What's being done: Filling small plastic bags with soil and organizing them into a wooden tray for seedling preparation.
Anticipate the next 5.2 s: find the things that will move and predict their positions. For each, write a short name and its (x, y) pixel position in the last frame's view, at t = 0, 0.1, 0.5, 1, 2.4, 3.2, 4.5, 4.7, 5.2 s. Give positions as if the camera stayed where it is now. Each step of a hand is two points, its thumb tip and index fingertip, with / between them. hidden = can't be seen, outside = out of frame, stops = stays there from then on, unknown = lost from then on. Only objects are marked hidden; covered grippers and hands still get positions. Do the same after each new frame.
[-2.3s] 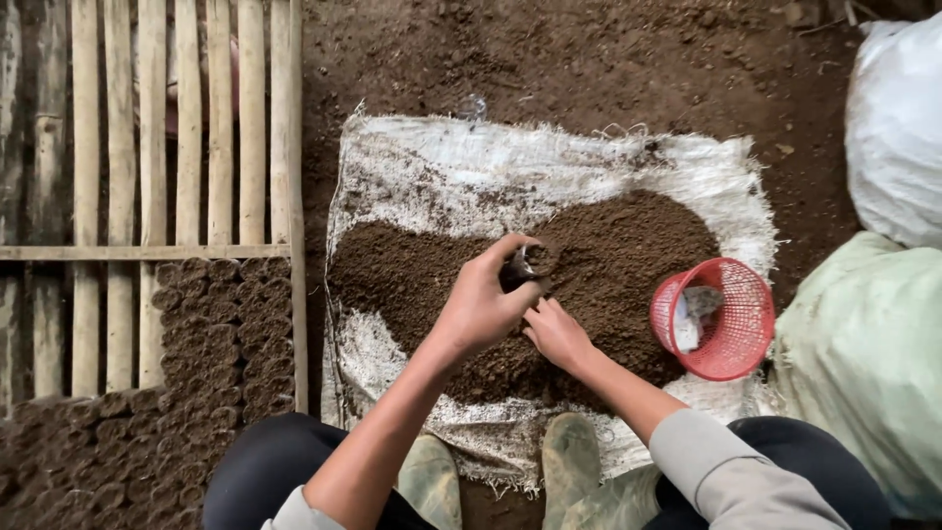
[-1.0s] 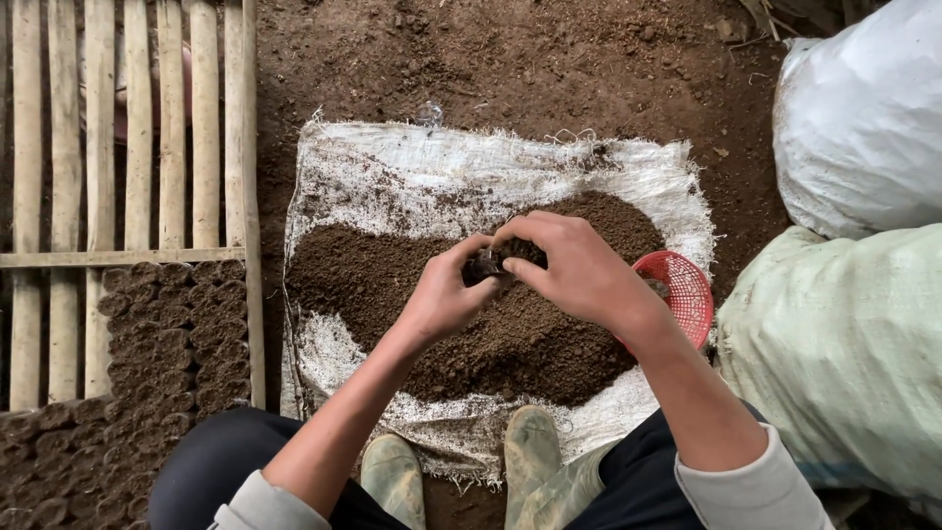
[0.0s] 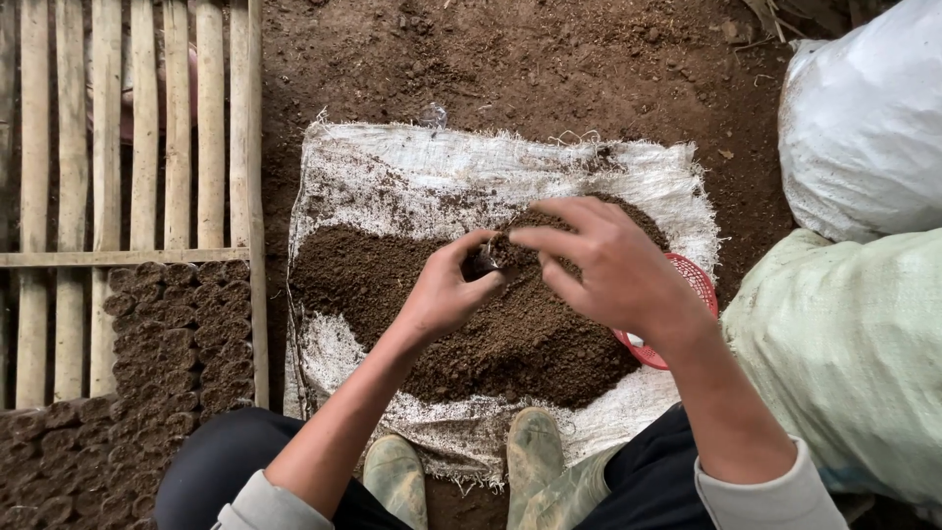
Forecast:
right hand: (549, 255)/(510, 236) (547, 252)/(509, 225) (542, 265)/(524, 263) (542, 264)/(506, 247) (535, 247)/(506, 226) (544, 276)/(498, 255) (510, 243)/(509, 241) (514, 232)/(506, 223) (532, 254)/(490, 235)

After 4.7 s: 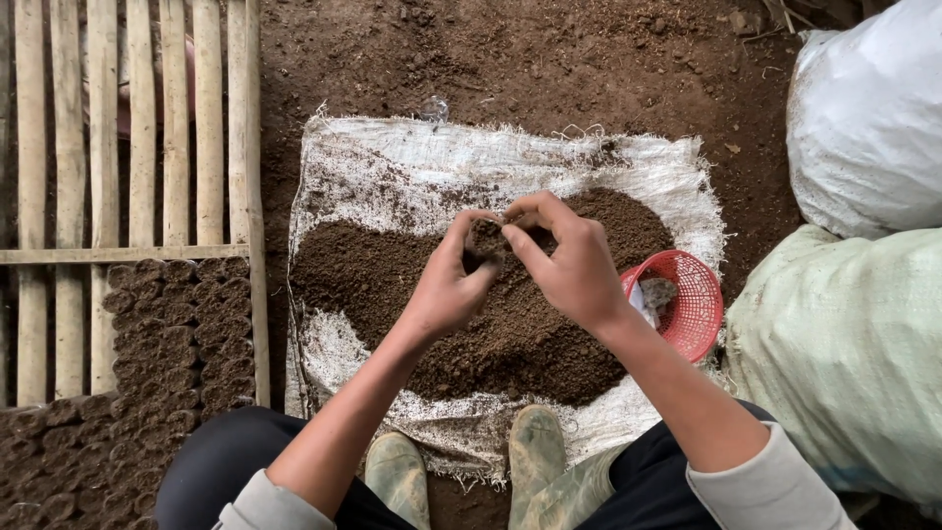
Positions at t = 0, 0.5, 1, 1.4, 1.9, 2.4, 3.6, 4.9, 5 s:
left hand: (496, 260)/(501, 225) (507, 266)/(512, 240) (503, 268)/(509, 241) (507, 278)/(509, 251) (497, 271)/(502, 242) (502, 270)/(505, 239) (514, 268)/(512, 231) (507, 269)/(505, 233) (513, 268)/(496, 216)
right hand: (513, 226)/(504, 217) (531, 248)/(489, 229) (517, 266)/(475, 239) (509, 239)/(496, 221) (511, 341)/(490, 319) (516, 313)/(512, 302) (534, 272)/(484, 215) (522, 272)/(475, 217) (526, 273)/(472, 214)

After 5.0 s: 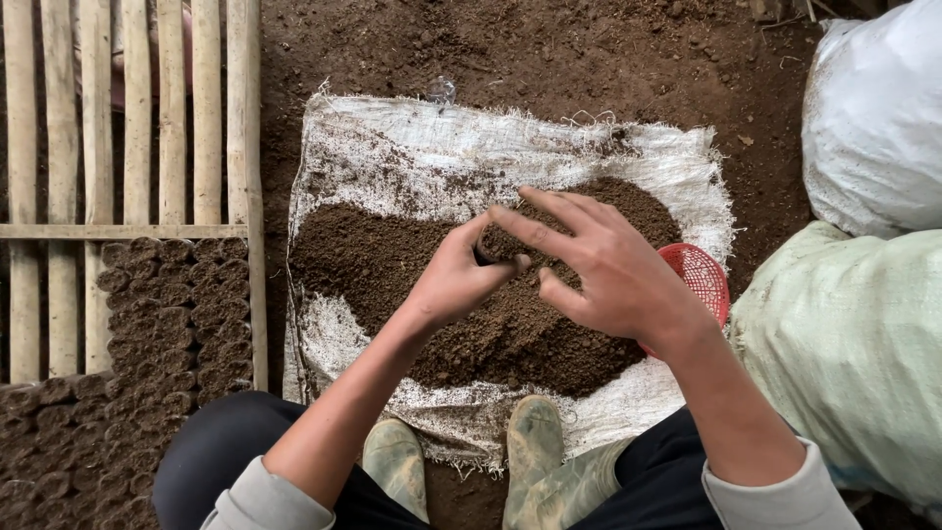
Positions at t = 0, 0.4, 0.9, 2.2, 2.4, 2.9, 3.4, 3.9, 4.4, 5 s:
small clear plastic seedling bag: (499, 246) (493, 245) (502, 249) (443, 309) (385, 315) (170, 380) outside outside outside outside
left hand: (532, 265)/(514, 207) (519, 261)/(521, 245) (519, 274)/(530, 245) (421, 331)/(422, 298) (352, 324)/(359, 271) (160, 405)/(137, 354) outside outside outside outside
right hand: (547, 272)/(495, 209) (548, 276)/(485, 228) (538, 270)/(505, 207) (445, 333)/(431, 293) (378, 351)/(363, 305) (176, 416)/(156, 360) (148, 352)/(128, 297) (556, 190)/(554, 211) (471, 237)/(478, 250) (479, 255)/(472, 253)

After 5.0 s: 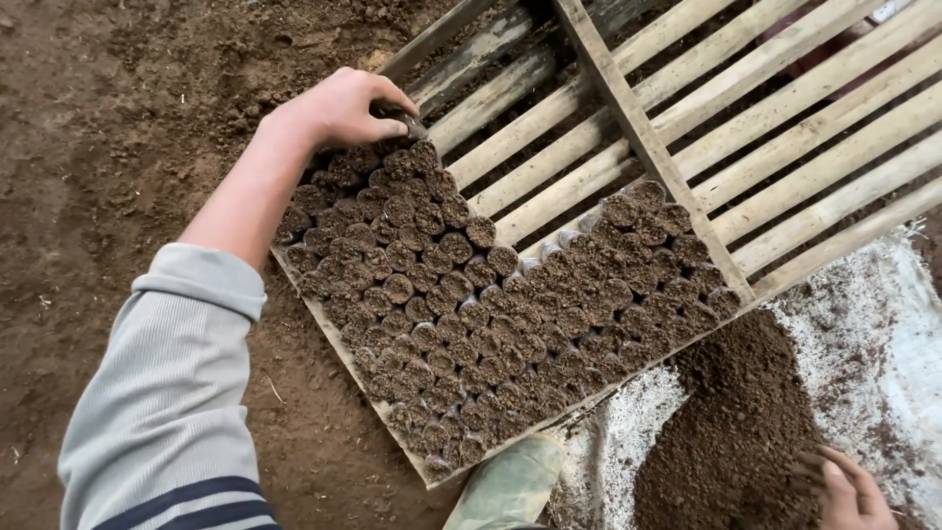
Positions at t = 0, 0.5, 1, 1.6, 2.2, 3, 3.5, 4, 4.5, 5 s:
left hand: (399, 132)/(413, 115) (406, 143)/(412, 127) (410, 143)/(417, 129) (405, 149)/(418, 123) (407, 136)/(421, 119) (549, 194)/(584, 180) (719, 325)/(755, 348) (794, 509)/(804, 517) (663, 516)/(670, 509) outside
right hand: (829, 474)/(816, 457) (801, 469)/(789, 452) (788, 468)/(775, 451) (796, 475)/(784, 457) (797, 486)/(784, 471) outside outside outside outside outside

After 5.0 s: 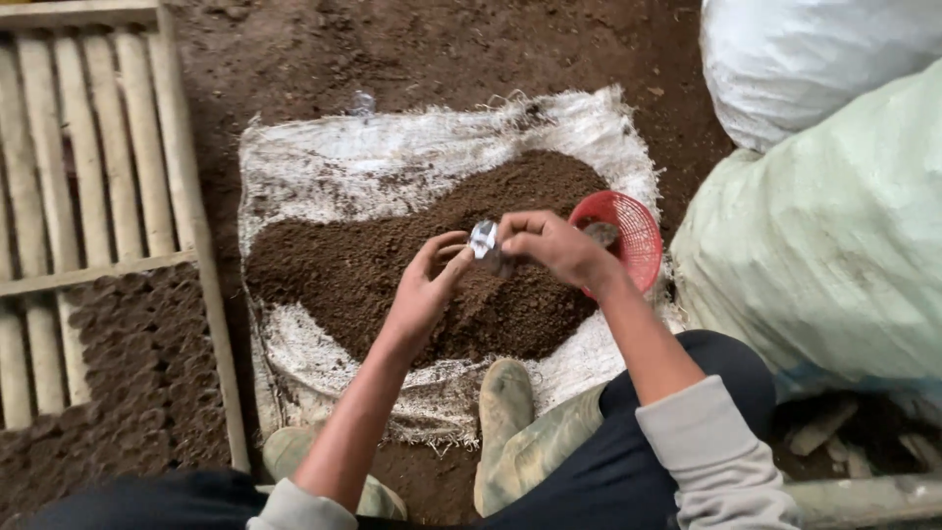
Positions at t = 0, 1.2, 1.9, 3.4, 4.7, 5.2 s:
small clear plastic seedling bag: (486, 240) (452, 284) (441, 287) (458, 305) (458, 314) (440, 274)
left hand: (472, 249)/(463, 238) (457, 274)/(454, 270) (445, 265)/(444, 268) (448, 279)/(450, 283) (450, 310)/(455, 320) (444, 293)/(443, 290)
right hand: (495, 246)/(492, 253) (458, 268)/(452, 263) (448, 255)/(442, 269) (458, 285)/(462, 286) (465, 302)/(461, 297) (449, 262)/(443, 259)

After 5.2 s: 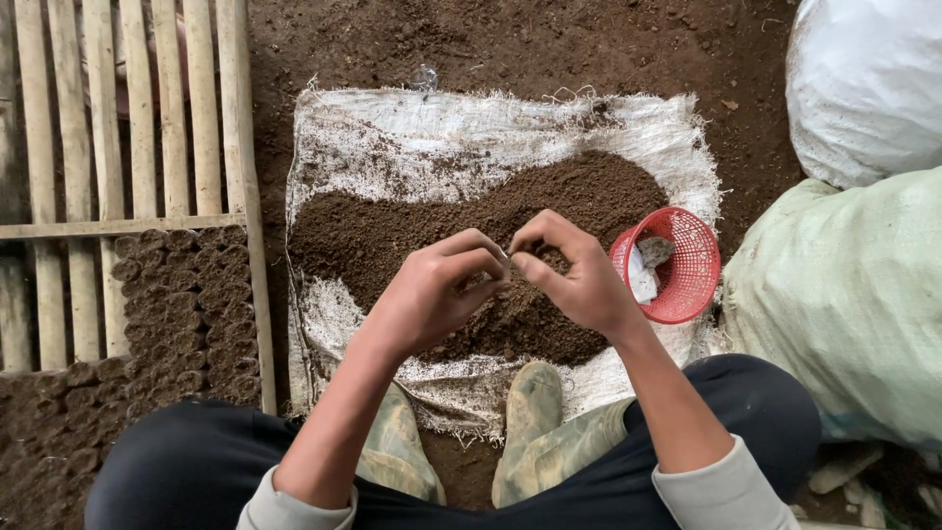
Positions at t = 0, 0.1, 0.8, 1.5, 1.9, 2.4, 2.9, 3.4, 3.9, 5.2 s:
left hand: (498, 287)/(499, 284) (495, 288)/(497, 285) (493, 299)/(495, 269) (490, 300)/(509, 285) (490, 295)/(503, 274) (480, 310)/(490, 289) (474, 311)/(488, 293) (478, 304)/(485, 295) (484, 305)/(490, 295) (477, 313)/(476, 293)
right hand: (515, 258)/(506, 253) (511, 258)/(509, 267) (505, 262)/(510, 270) (513, 266)/(526, 269) (511, 258)/(509, 268) (519, 292)/(535, 242) (515, 272)/(535, 251) (498, 270)/(497, 255) (489, 245)/(481, 240) (517, 260)/(527, 237)

